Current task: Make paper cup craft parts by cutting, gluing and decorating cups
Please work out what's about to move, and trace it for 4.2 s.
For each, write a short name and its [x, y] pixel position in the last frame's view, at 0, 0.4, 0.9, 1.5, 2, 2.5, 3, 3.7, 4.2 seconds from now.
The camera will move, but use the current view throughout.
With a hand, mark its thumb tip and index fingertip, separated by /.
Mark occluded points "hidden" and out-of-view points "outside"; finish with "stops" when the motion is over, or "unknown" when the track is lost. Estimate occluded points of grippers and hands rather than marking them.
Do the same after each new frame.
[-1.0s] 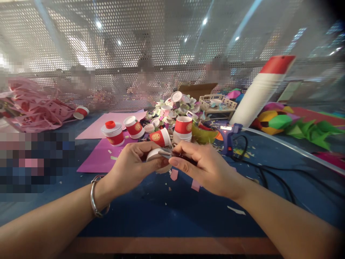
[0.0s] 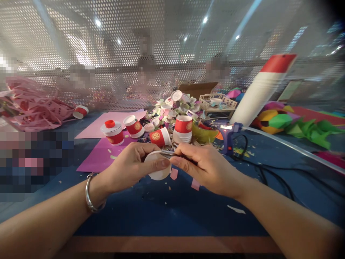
white paper cup base: [158, 165] [156, 166] [153, 165] [162, 179] [159, 172] [163, 164] [162, 157] [181, 195] [187, 196]
small dark red-handled scissors: [171, 153] [174, 153] [173, 153] [181, 160] [191, 141] [188, 142] [187, 141] [185, 151] [182, 162]
left hand: [172, 162]/[169, 167] [171, 162]/[168, 168] [169, 162]/[167, 173] [177, 172]/[174, 180] [173, 164]/[170, 178] [171, 167]/[172, 169] [169, 161]/[169, 149] [181, 186]/[174, 175] [184, 212]/[184, 183]
right hand: [171, 163]/[177, 169] [171, 162]/[178, 169] [172, 160]/[180, 168] [169, 171]/[176, 170] [183, 151]/[190, 158] [181, 147]/[188, 152] [180, 145]/[184, 150] [173, 153]/[177, 157] [175, 167]/[184, 171]

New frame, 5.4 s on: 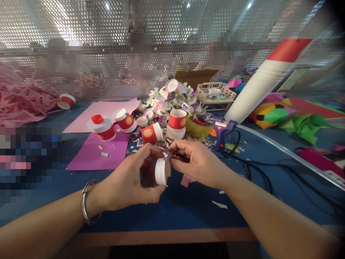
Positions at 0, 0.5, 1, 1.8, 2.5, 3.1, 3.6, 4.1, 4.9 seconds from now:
white paper cup base: [163, 172] [164, 169] [172, 176] [166, 176] [147, 176] [150, 187] stops
small white paper disc: hidden hidden [147, 161] [140, 158] [140, 158] [141, 162] [143, 161] stops
small dark red-handled scissors: [176, 155] [175, 152] [176, 156] [180, 152] [184, 155] [186, 158] [184, 162] stops
left hand: [162, 190]/[164, 162] [160, 184]/[160, 163] [145, 169]/[147, 157] [157, 187]/[161, 186] [134, 185]/[136, 189] [147, 163]/[154, 165] [175, 134]/[184, 126] [174, 119]/[174, 114] [175, 136]/[177, 139]
right hand: [169, 164]/[168, 161] [173, 164]/[171, 160] [176, 165]/[177, 164] [174, 157]/[180, 158] [182, 158]/[183, 155] [185, 162]/[185, 158] [182, 167]/[183, 164] [181, 169]/[179, 164] [180, 169]/[181, 167]

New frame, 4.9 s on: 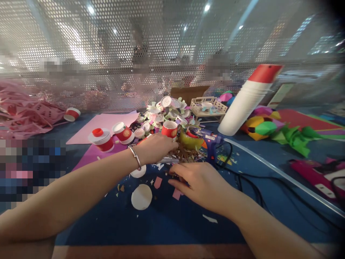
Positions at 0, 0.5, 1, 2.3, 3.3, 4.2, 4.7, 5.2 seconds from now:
small dark red-handled scissors: [175, 176] [176, 169] [176, 171] hidden [180, 179] [179, 172] [171, 176] [164, 173]
small brown paper scrap: hidden [162, 148] [167, 166] [166, 167] hidden [158, 161] [163, 163] [162, 163]
left hand: [168, 148]/[171, 151] [163, 147]/[161, 143] [164, 173]/[166, 173] [164, 171]/[161, 173] [169, 189]/[178, 189] [158, 157]/[155, 160] [163, 161]/[161, 164] [163, 161]/[158, 165]
right hand: [171, 180]/[173, 178] [173, 163]/[175, 163] [172, 174]/[175, 179] [168, 170]/[169, 175] [180, 152]/[183, 158] [182, 175]/[185, 177] [170, 171]/[175, 175] [168, 161]/[168, 170]

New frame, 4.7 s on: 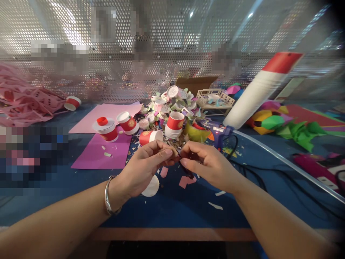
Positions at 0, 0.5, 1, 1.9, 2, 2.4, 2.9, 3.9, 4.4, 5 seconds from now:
small dark red-handled scissors: [184, 164] [181, 160] [175, 148] [175, 149] [175, 149] [175, 149] stops
left hand: [174, 150]/[171, 153] [176, 149]/[170, 153] [171, 145]/[168, 150] [173, 149]/[169, 154] [174, 149]/[171, 155] [174, 149]/[172, 156] [174, 148]/[171, 155] [174, 149]/[172, 156] [177, 152]/[174, 159] [178, 154]/[173, 161]
right hand: [180, 160]/[185, 164] [180, 150]/[178, 159] [177, 150]/[175, 154] [175, 155]/[176, 164] [175, 156]/[177, 164] [176, 154]/[178, 166] [176, 157]/[181, 168] [177, 155]/[182, 168] [179, 157]/[184, 170] [177, 160]/[188, 170]

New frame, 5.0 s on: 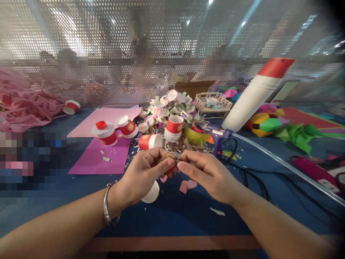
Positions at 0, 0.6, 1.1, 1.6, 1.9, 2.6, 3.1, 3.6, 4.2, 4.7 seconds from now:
small brown paper scrap: [172, 156] [171, 154] [170, 153] [171, 156] [171, 157] [170, 159] [170, 160] [171, 157] [172, 162] [172, 166]
left hand: [178, 158]/[173, 166] [177, 157]/[174, 163] [175, 154]/[171, 161] [176, 158]/[171, 164] [178, 158]/[171, 164] [179, 162]/[172, 168] [182, 164]/[171, 170] [178, 161]/[174, 168] [181, 166]/[175, 170] [186, 172]/[177, 173]
right hand: [177, 165]/[189, 175] [177, 161]/[186, 173] [177, 161]/[186, 173] [176, 161]/[185, 174] [176, 162]/[184, 175] [174, 167]/[181, 176] [175, 165]/[187, 177] [175, 163]/[184, 175] [176, 168]/[182, 178] [174, 169]/[178, 180]

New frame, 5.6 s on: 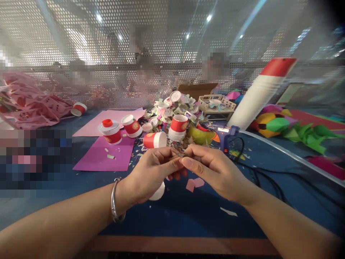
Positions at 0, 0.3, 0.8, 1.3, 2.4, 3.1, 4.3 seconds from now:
small dark red-handled scissors: [180, 151] [181, 150] [189, 145] [187, 147] [194, 152] [184, 146] [182, 147]
small brown paper scrap: [178, 156] [179, 157] [179, 155] [178, 148] [180, 153] [178, 147] [178, 149]
left hand: [194, 158]/[185, 165] [195, 158]/[185, 166] [190, 158]/[183, 165] [177, 145]/[181, 158] [188, 161]/[180, 160] [182, 148]/[172, 148] [185, 151]/[182, 156]
right hand: [182, 159]/[188, 171] [183, 159]/[190, 172] [192, 143]/[193, 154] [190, 145]/[190, 158] [180, 156]/[187, 158] [182, 152]/[186, 160] [183, 154]/[195, 167]

